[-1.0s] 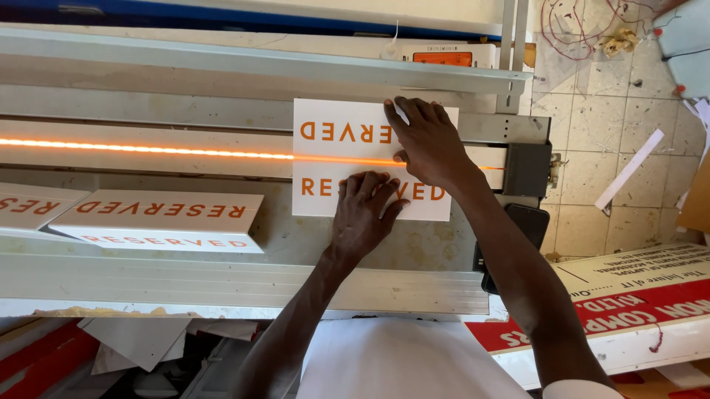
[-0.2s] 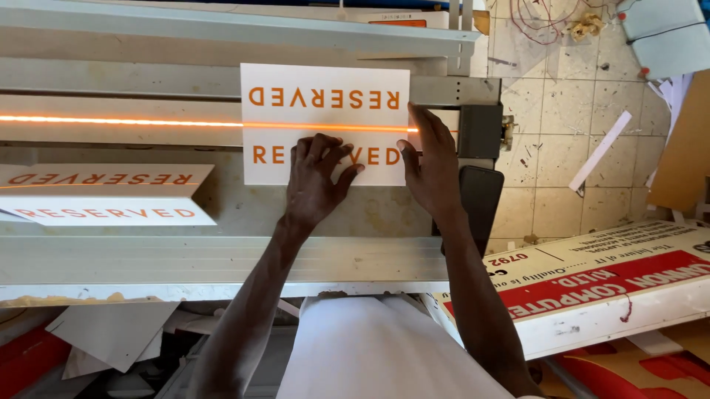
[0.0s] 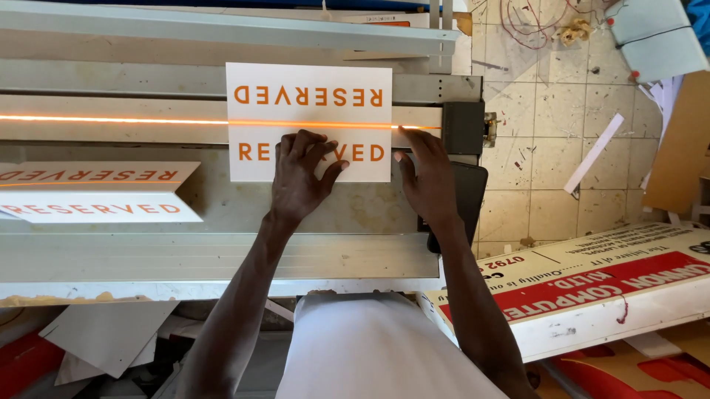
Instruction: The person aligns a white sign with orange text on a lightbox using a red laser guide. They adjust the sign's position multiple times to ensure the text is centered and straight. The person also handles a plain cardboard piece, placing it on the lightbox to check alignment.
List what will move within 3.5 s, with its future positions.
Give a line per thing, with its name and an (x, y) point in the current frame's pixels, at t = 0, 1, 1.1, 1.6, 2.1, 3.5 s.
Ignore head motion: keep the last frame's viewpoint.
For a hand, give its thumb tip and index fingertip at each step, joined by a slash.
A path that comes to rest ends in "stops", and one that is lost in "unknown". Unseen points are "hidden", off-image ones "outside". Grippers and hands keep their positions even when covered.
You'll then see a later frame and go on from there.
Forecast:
right hand: (401, 152)/(400, 127) (387, 153)/(387, 145) (386, 152)/(386, 144) (386, 155)/(385, 144) (393, 156)/(389, 145) (390, 153)/(391, 141)

